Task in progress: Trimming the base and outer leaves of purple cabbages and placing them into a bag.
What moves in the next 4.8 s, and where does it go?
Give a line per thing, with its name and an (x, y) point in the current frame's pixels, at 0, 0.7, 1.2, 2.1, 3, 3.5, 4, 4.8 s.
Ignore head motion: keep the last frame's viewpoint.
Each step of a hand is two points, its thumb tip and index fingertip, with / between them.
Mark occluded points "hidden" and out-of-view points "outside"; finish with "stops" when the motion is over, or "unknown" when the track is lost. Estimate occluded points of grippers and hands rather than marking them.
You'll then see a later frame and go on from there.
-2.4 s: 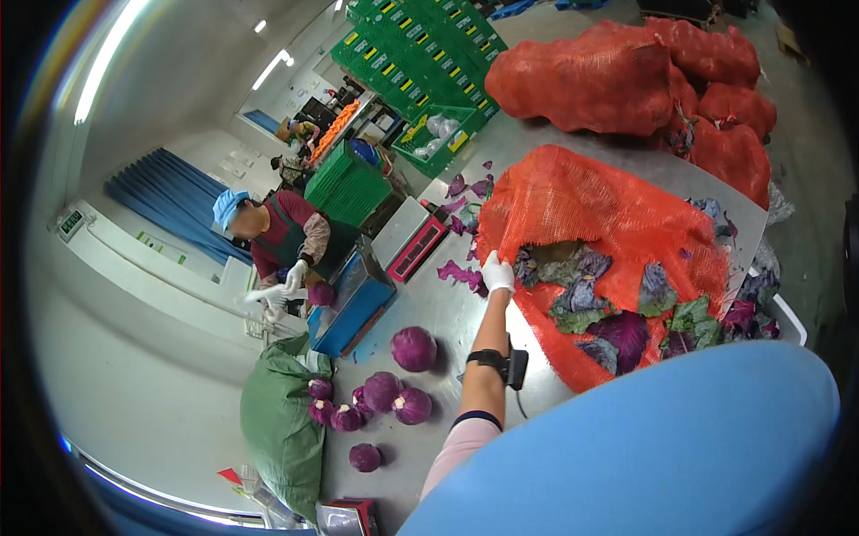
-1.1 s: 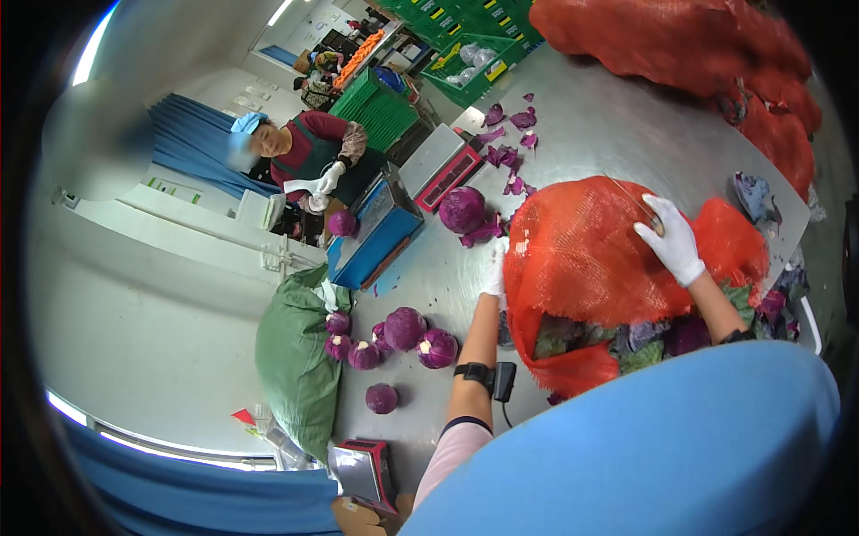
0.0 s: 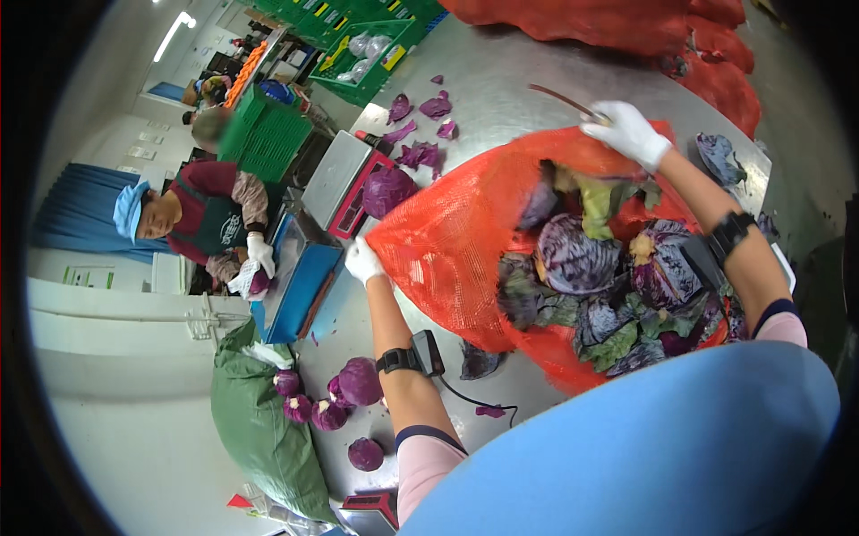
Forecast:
red mesh sack: (517, 248) (558, 248) stops
trimming knife: (570, 103) (714, 244) (712, 268) (705, 311) (694, 310) (689, 309) (722, 295) (707, 302)
large purple cabbage: (667, 265) (667, 265) (647, 318) (668, 308) (672, 306) (636, 322) (601, 328) (631, 303)
left hand: (359, 232)/(369, 245) (598, 268)/(600, 252) (666, 340)/(629, 294) (706, 331)/(684, 268) (703, 335)/(697, 273) (653, 350)/(636, 291) (635, 342)/(583, 310) (663, 334)/(634, 275)
right hand: (584, 127)/(592, 119) (705, 272)/(711, 256) (689, 295)/(685, 308) (707, 336)/(708, 332) (696, 343)/(700, 329) (686, 331)/(695, 310) (722, 315)/(724, 298) (684, 285)/(687, 272)

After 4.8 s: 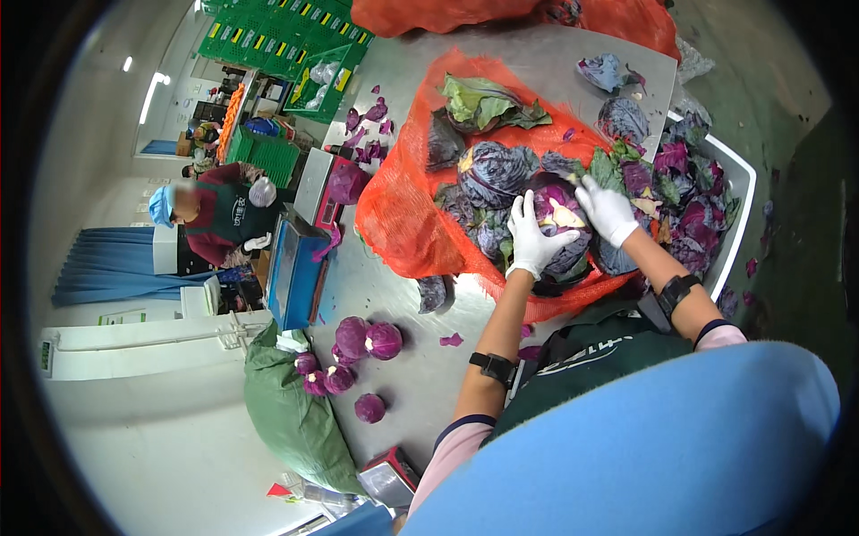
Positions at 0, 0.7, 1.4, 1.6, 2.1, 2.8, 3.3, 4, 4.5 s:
trimming knife: (619, 199) (608, 210) hidden hidden hidden hidden (561, 189) (554, 187) (600, 186)
large purple cabbage: (554, 222) (573, 221) (567, 217) (572, 218) (558, 212) (564, 206) (565, 213) (564, 230) (574, 230)
left hand: (577, 237)/(530, 191) (593, 240)/(539, 192) (591, 232)/(541, 181) (584, 252)/(546, 190) (576, 236)/(522, 191) (575, 234)/(530, 180) (590, 238)/(539, 182) (582, 257)/(540, 200) (580, 269)/(554, 211)
right hand: (584, 189)/(594, 180) (612, 224)/(612, 210) (583, 195)/(585, 172) (614, 145)/(616, 152) (570, 210)/(592, 161) (612, 191)/(621, 170) (576, 200)/(587, 175) (568, 206)/(575, 178) (593, 211)/(601, 193)

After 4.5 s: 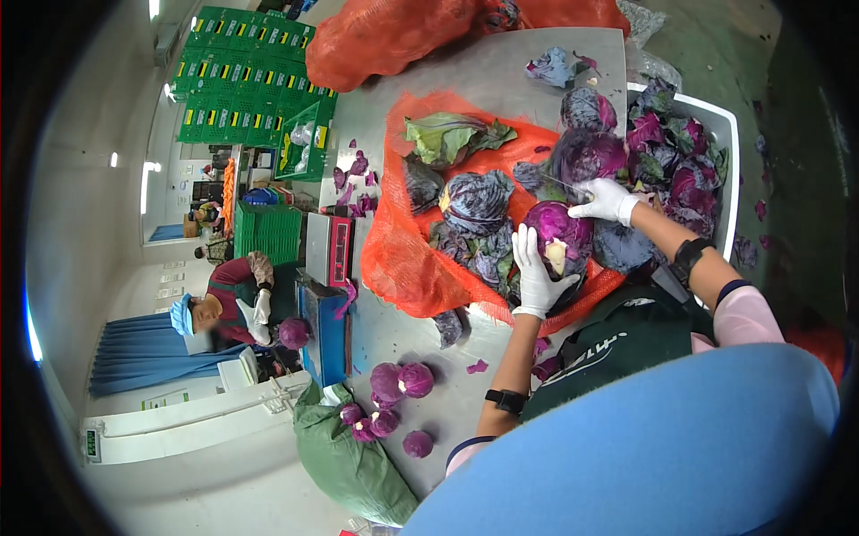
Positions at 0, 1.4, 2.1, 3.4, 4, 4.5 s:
trimming knife: (572, 188) (561, 267) (593, 194) hidden (548, 187) (586, 163)
large purple cabbage: (557, 240) (570, 265) (562, 282) (561, 235) (559, 237) (563, 257)
left hand: (574, 275)/(532, 229) (589, 276)/(534, 246) (571, 310)/(529, 262) (579, 237)/(517, 213) (569, 233)/(514, 215) (565, 288)/(525, 246)
right hand: (570, 215)/(576, 193) (592, 248)/(593, 241) (605, 221)/(608, 218) (577, 215)/(577, 186) (559, 195)/(561, 184) (594, 169)/(596, 162)

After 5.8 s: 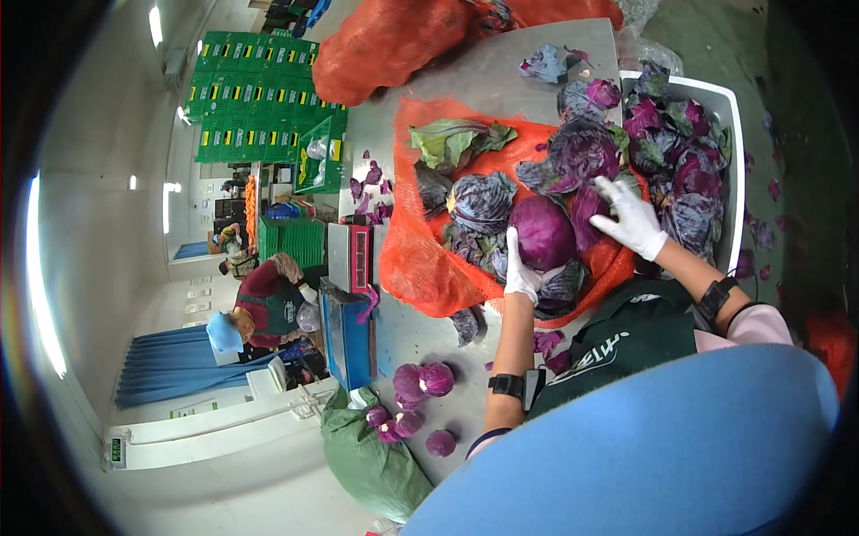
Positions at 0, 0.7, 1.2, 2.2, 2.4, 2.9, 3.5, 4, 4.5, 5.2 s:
trimming knife: hidden (525, 202) (574, 177) (635, 168) (641, 163) hidden hidden hidden (528, 228) (565, 263)
large purple cabbage: (541, 232) (539, 209) (527, 212) (495, 298) (478, 354) (444, 380) stops
leafy purple cabbage: (481, 202) (481, 202) (481, 202) (481, 202) (481, 202) (481, 202) (538, 220) (545, 223) (523, 255) (536, 275)
left hand: (509, 227)/(535, 232) (530, 229)/(511, 221) (540, 206)/(493, 209) (495, 318)/(517, 282) (464, 380)/(479, 346) (441, 216)/(446, 207) (552, 229)/(523, 219) (572, 241)/(523, 214) (543, 271)/(487, 251) (559, 290)/(502, 260)
right hand: (595, 223)/(601, 182) (547, 225)/(545, 203) (591, 201)/(594, 193) (638, 186)/(636, 174) (649, 183)/(648, 179) (619, 246)/(614, 239) (560, 200)/(564, 175) (551, 217)/(552, 199) (535, 253)/(543, 226) (587, 275)/(590, 267)

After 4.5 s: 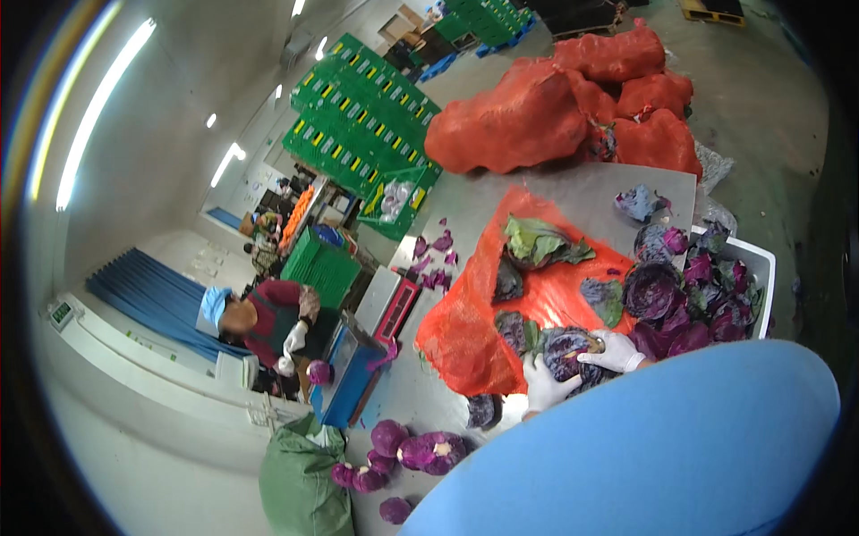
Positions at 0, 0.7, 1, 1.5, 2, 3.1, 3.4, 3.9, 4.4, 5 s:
trimming knife: (580, 336) (602, 375) (599, 368) (615, 337) (602, 346) hidden hidden hidden (610, 328) (610, 313)
leafy purple cabbage: (569, 358) (579, 375) (578, 368) (578, 362) (578, 376) (600, 357) (600, 353) (590, 360) stops
left hand: (579, 378)/(537, 345) (590, 396)/(550, 356) (589, 384)/(546, 351) (600, 373)/(554, 345) (591, 391)/(543, 369) (612, 348)/(570, 326) (612, 352)/(573, 328) (599, 365)/(563, 341) (602, 364)/(565, 339) (579, 361)/(557, 347)
right hand: (581, 358)/(591, 339) (619, 389)/(622, 383) (615, 387)/(620, 380) (621, 343)/(622, 346) (594, 360)/(610, 361) (606, 330)/(612, 310) (615, 297)/(626, 296) (600, 320)/(606, 292) (610, 340)/(609, 325) (672, 321)/(671, 314)

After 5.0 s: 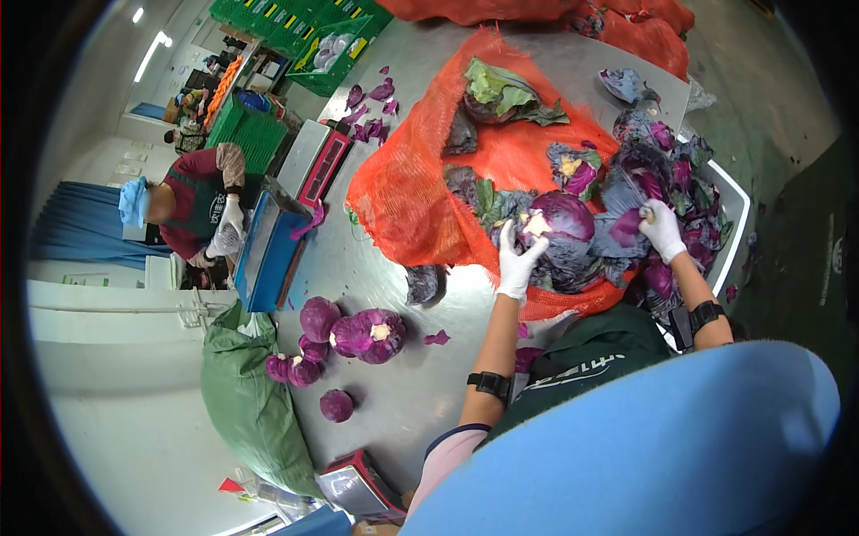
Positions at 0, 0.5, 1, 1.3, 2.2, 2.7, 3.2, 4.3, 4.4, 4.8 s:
trimming knife: (584, 191) (584, 177) (575, 184) (570, 188) (596, 220) (571, 200) (544, 181) (577, 165) (575, 161) (570, 191)
leafy purple cabbage: (557, 234) (572, 227) (577, 223) (573, 222) (563, 229) (572, 233) (572, 225) (585, 239) (577, 240) (575, 242)
left hand: (541, 239)/(514, 220) (569, 218)/(542, 195) (600, 237)/(555, 192) (596, 239)/(553, 194) (575, 241)/(528, 205) (578, 231)/(530, 202) (571, 224)/(526, 201) (592, 272)/(560, 212) (582, 272)/(549, 217) (581, 227)/(540, 215)
right hand: (644, 219)/(644, 212) (588, 196)/(596, 187) (603, 188)/(604, 181) (589, 200)/(590, 189) (590, 232)/(596, 219) (578, 208)/(574, 187) (561, 185)/(562, 183) (590, 178)/(593, 174) (585, 181)/(585, 169) (573, 209)/(584, 202)

